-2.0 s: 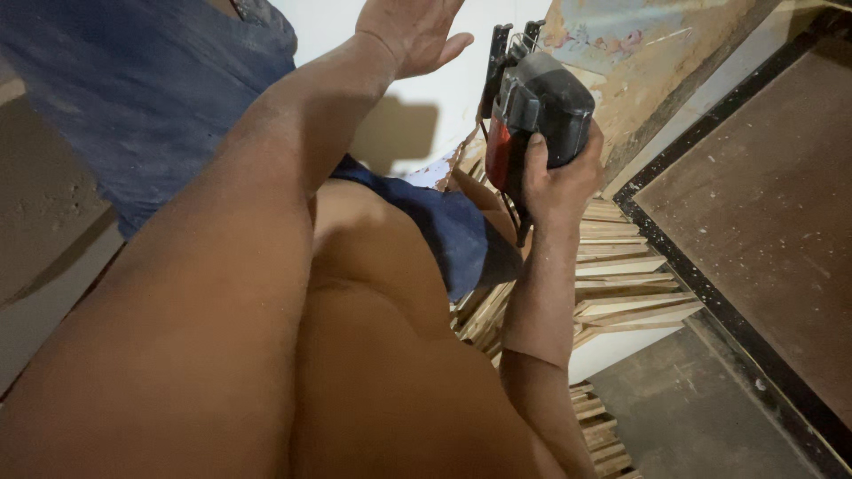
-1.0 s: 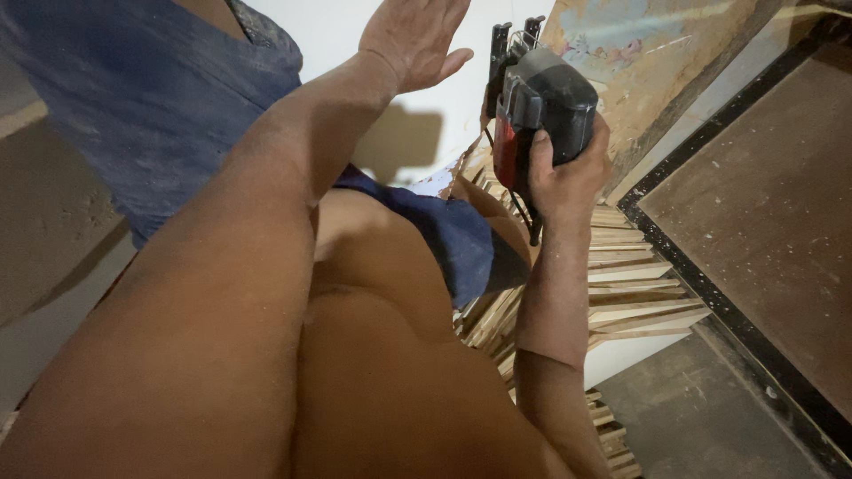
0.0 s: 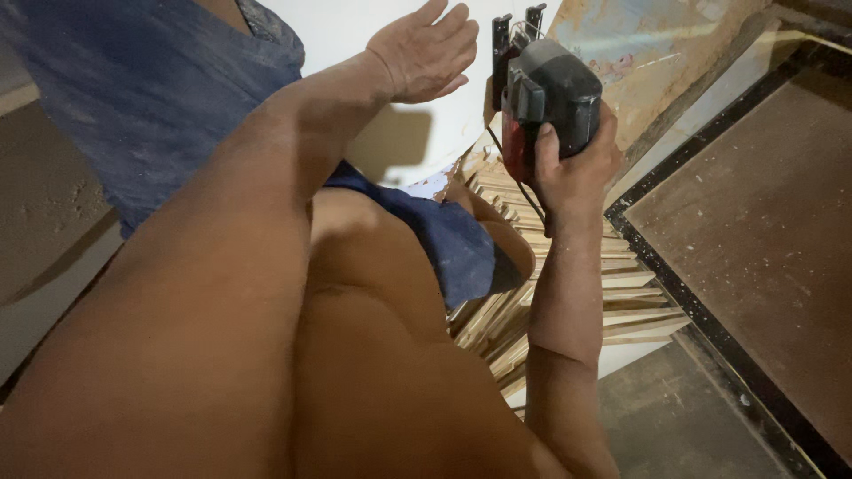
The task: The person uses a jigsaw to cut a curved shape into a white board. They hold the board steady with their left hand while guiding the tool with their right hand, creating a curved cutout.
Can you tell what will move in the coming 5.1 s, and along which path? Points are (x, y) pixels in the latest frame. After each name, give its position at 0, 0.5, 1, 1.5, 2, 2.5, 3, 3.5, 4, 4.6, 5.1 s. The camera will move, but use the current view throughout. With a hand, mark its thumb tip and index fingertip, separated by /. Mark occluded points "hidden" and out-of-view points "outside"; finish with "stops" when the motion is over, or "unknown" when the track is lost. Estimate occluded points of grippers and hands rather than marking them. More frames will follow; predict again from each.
black and red jigsaw: (546, 98) (548, 90) (551, 85) (553, 77) (554, 69) (553, 58) (552, 46) (554, 36) (554, 24) (551, 9) (547, 1)
white board: (406, 90) (406, 87) (408, 87) (411, 86) (411, 82) (413, 81) (415, 75) (419, 68) stops
right hand: (551, 128)/(590, 102) (553, 120)/(596, 90) (556, 116)/(597, 83) (558, 109)/(602, 72) (559, 102)/(607, 67) (560, 90)/(605, 49) (560, 80)/(604, 34) (562, 72)/(602, 25) (560, 63)/(606, 9) (561, 50)/outside (561, 41)/outside

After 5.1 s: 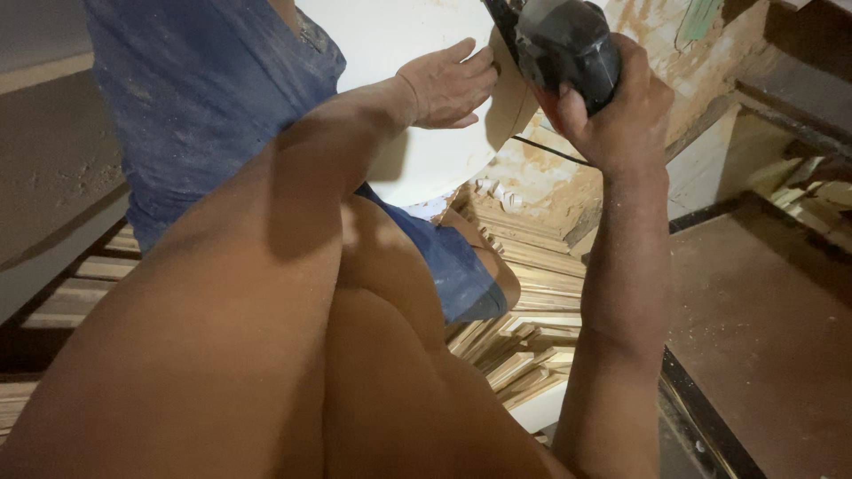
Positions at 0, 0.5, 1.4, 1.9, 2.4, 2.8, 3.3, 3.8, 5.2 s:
black and red jigsaw: (562, 51) (561, 41) (554, 28) (551, 16) (543, 5) (539, 1) outside outside outside
white board: (434, 90) (435, 90) (433, 86) (429, 80) (422, 74) (420, 72) (410, 63) (403, 46) (461, 55)
left hand: (479, 119)/(482, 82) (478, 120)/(481, 83) (478, 121)/(483, 80) (478, 121)/(483, 85) (477, 123)/(476, 88) (479, 122)/(466, 98) (473, 115)/(474, 113) (461, 161)/(469, 141) (410, 156)/(411, 130)
right hand: (570, 86)/(609, 41) (572, 81)/(608, 30) (565, 65)/(602, 11) (564, 58)/outside (559, 48)/outside (552, 47)/outside (527, 38)/outside (488, 12)/outside outside

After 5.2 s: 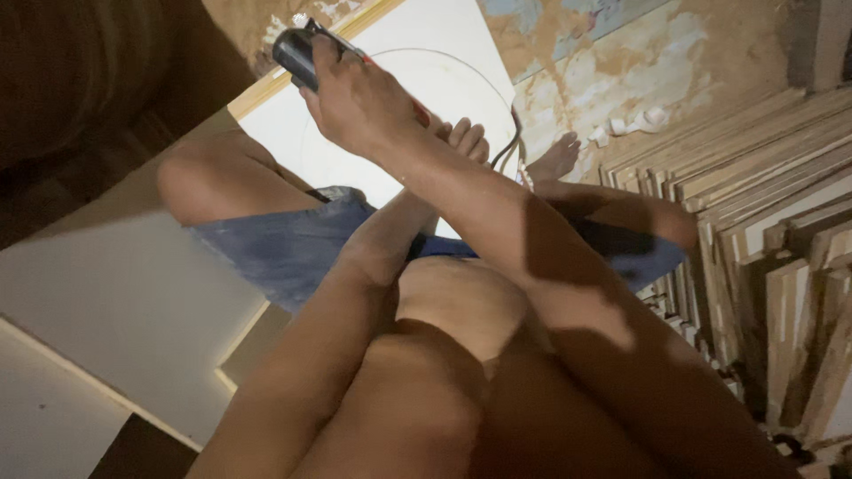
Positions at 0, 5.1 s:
black and red jigsaw: (313, 61) (532, 129)
white board: (406, 113) (445, 164)
left hand: (436, 200)/(429, 182) (462, 129)/(423, 100)
right hand: (300, 94)/(321, 45) (546, 138)/(568, 97)

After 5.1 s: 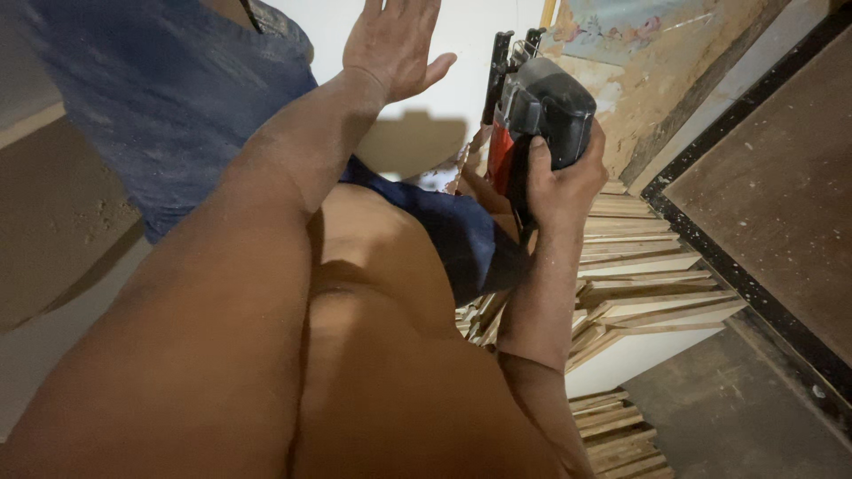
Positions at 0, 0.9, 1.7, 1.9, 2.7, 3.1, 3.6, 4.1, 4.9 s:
black and red jigsaw: (535, 120) (541, 104) (546, 88) (546, 85) (550, 68) (552, 62) (554, 52) (551, 45) (550, 28)
white board: (410, 80) (411, 70) (403, 64) (403, 63) (404, 62) stops
right hand: (544, 140)/(585, 115) (545, 129)/(587, 101) (549, 114)/(595, 82) (550, 111)/(593, 76) (554, 95)/(597, 55) (556, 90)/(599, 48) (558, 81)/(606, 35) (558, 74)/(599, 26) (559, 62)/(598, 6)

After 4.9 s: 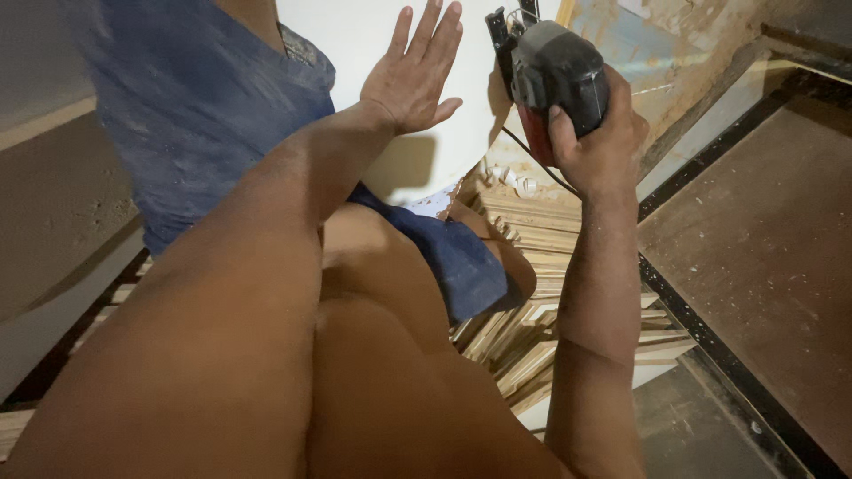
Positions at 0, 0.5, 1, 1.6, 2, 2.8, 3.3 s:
black and red jigsaw: (554, 80) (553, 70) (552, 56) (554, 39) (550, 30) (545, 15) (541, 7)
white board: (415, 88) (413, 82) (405, 75) (406, 72) stops
right hand: (560, 110)/(597, 67) (560, 100)/(597, 56) (557, 91)/(596, 40) (561, 79)/(597, 21) (559, 73)/(591, 12) (557, 58)/outside (554, 49)/outside

